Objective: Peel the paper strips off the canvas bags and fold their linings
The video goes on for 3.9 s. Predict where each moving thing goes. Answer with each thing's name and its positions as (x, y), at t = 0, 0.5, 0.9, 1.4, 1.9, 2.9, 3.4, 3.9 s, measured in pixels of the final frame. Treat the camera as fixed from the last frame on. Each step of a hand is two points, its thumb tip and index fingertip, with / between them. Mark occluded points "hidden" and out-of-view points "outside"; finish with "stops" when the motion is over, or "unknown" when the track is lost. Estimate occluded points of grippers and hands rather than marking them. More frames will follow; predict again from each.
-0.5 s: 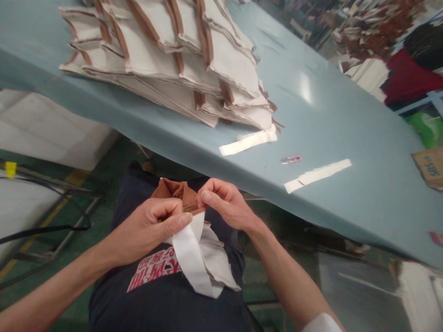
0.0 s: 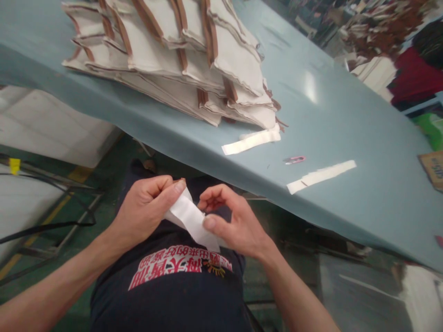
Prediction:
cream canvas bag with brown lining: (183, 210) (180, 206) (178, 207) (193, 194) (180, 203) (165, 228) (151, 252) (196, 237)
left hand: (187, 186)/(163, 207) (186, 186)/(168, 209) (184, 186)/(180, 209) (216, 199)/(212, 205) (196, 211)/(184, 227) unknown
right hand: (192, 216)/(198, 204) (191, 220)/(192, 220) (196, 219)/(199, 221) (213, 210)/(220, 216) (200, 225)/(203, 230) (197, 182)/(174, 179) (182, 205)/(189, 209) (207, 208)/(235, 210)

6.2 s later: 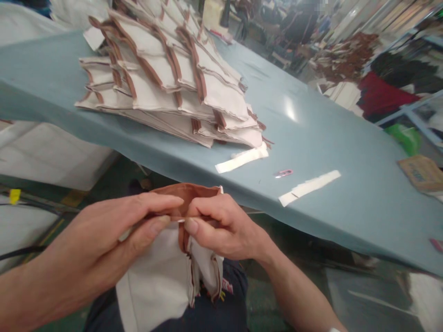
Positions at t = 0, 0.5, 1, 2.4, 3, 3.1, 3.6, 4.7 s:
cream canvas bag with brown lining: (174, 256) (171, 252) (167, 250) (190, 236) (192, 245) (194, 245) (197, 243) (195, 248)
left hand: (159, 221)/(182, 214) (191, 219)/(161, 246) unknown
right hand: (177, 232)/(206, 237) (189, 228)/(201, 246) (194, 226)/(194, 240) (194, 239)/(210, 245) (189, 228)/(205, 228) (190, 222)/(202, 223) (199, 218)/(202, 223) (193, 217)/(201, 224)

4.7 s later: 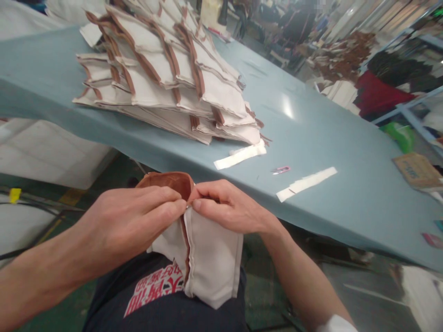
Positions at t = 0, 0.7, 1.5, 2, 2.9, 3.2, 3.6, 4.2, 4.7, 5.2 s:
cream canvas bag with brown lining: (194, 238) (197, 248) (188, 245) (196, 240) (192, 235) (187, 237) (194, 232) (205, 239) (204, 226) (199, 234)
left hand: (164, 210)/(183, 219) (160, 230)/(193, 215) unknown
right hand: (192, 209)/(199, 216) (183, 204)/(190, 223) (191, 215)/(197, 226) (193, 214)/(197, 225) (197, 226)/(205, 239) (210, 204)/(208, 219) (215, 187)/(221, 208) (200, 221)/(212, 225) (188, 223)/(201, 203) (186, 233)/(206, 214)

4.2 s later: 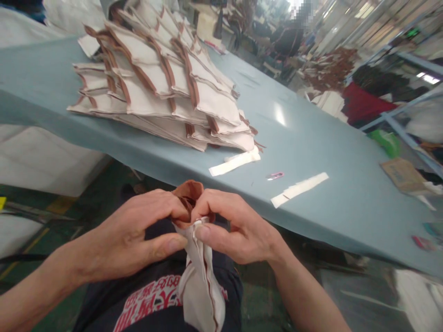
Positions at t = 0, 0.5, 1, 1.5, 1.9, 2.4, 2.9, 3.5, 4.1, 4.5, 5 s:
cream canvas bag with brown lining: (197, 249) (197, 235) (191, 244) (187, 245) stops
left hand: (185, 233)/(181, 234) (192, 216)/(189, 231) (191, 220)/(178, 244) (184, 221)/(174, 244) (193, 230)/(168, 248) (190, 229)/(183, 249) (186, 229)/(178, 251) (180, 231)/(178, 252) (184, 229)/(168, 253) (186, 223)/(165, 250) (188, 233)/(169, 251)
right hand: (192, 231)/(204, 235) (180, 234)/(194, 212) (179, 244)/(200, 222) (178, 239)/(197, 227) (174, 248)/(198, 230) (173, 241)/(196, 229) (174, 240)/(195, 230) (186, 231)/(195, 232) (182, 234)/(193, 236) (182, 233)/(193, 236) (185, 232)/(196, 235)

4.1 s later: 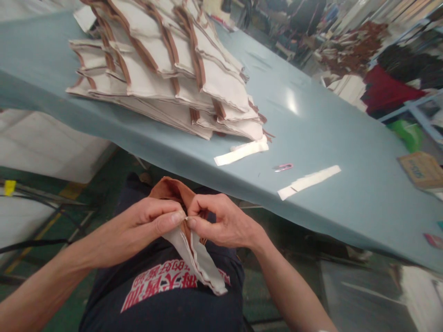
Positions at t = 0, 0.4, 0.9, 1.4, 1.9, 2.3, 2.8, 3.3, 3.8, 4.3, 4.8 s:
left hand: (188, 218)/(172, 241) (190, 212)/(168, 238) (191, 221)/(172, 238) (192, 210)/(165, 233) (197, 218)/(173, 242) (189, 228)/(176, 250) (190, 225)/(178, 249) unknown
right hand: (186, 223)/(197, 225) (186, 222)/(197, 225) (188, 221)/(200, 224) (187, 221)/(197, 222) (183, 225)/(199, 227) (186, 223)/(197, 228) (186, 233)/(202, 229) (186, 236)/(202, 233) (185, 231)/(201, 230) stops

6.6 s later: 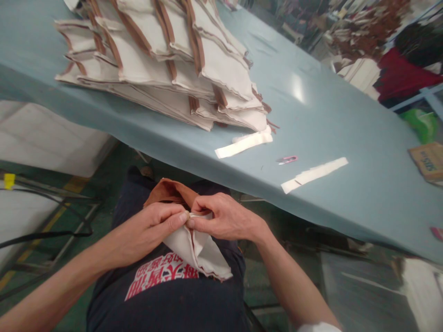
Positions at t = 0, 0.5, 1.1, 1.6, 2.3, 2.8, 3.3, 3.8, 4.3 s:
left hand: (198, 219)/(178, 238) (196, 217)/(179, 234) (196, 214)/(180, 232) (196, 215)/(180, 232) (192, 211)/(178, 241) (194, 218)/(176, 242) (192, 222)/(181, 245) stops
right hand: (184, 226)/(202, 222) (185, 223)/(200, 222) (183, 221)/(199, 221) (184, 221)/(198, 221) (180, 229)/(203, 225) (186, 230)/(204, 229) (189, 226)/(201, 226) (192, 224)/(199, 222) (194, 225)/(195, 226)

